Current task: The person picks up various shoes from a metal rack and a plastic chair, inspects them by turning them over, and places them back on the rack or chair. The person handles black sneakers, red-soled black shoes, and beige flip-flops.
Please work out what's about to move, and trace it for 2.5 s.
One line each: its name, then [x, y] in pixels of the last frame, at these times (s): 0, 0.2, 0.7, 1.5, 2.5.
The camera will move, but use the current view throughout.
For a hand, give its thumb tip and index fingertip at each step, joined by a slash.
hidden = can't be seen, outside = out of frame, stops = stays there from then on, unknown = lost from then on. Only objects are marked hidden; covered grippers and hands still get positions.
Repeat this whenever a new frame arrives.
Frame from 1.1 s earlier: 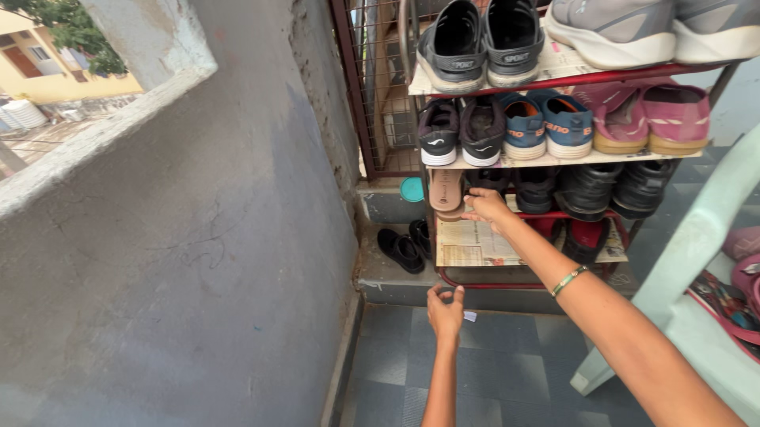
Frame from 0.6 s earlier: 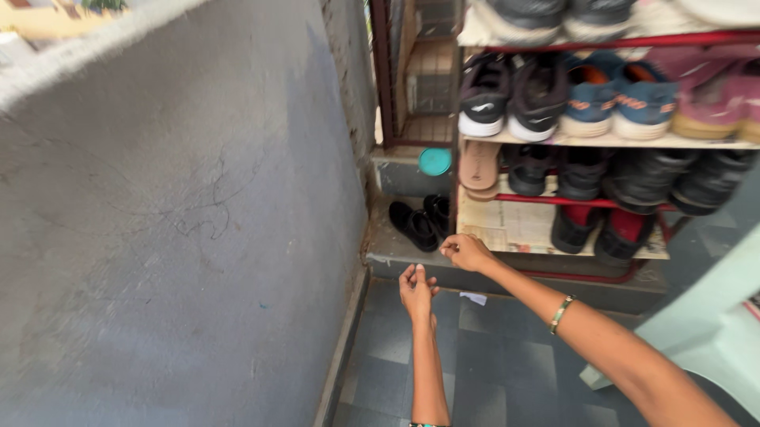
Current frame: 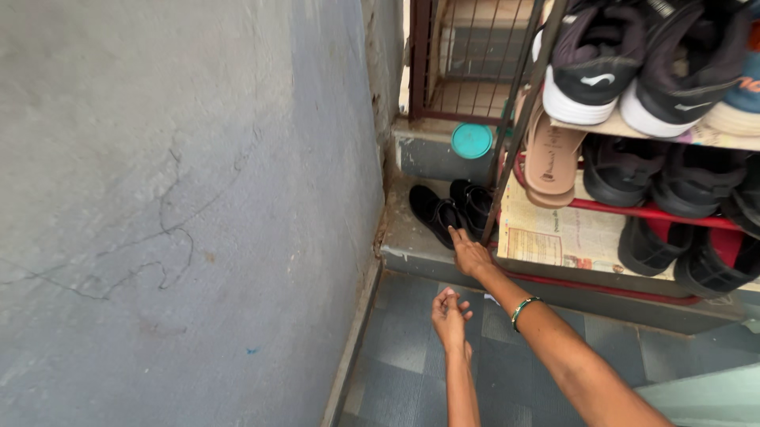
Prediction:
black strap shoe: [437, 216] [445, 231] [458, 252] outside [604, 304]
left hand: [451, 293]/[454, 291] [451, 290]/[453, 288] [487, 283]/[477, 274] [708, 415]/[650, 331] [462, 299]/[540, 262]
right hand: [458, 257]/[452, 227] [456, 260]/[455, 249] [485, 325]/[487, 304] [740, 349]/[726, 304] outside/[667, 422]

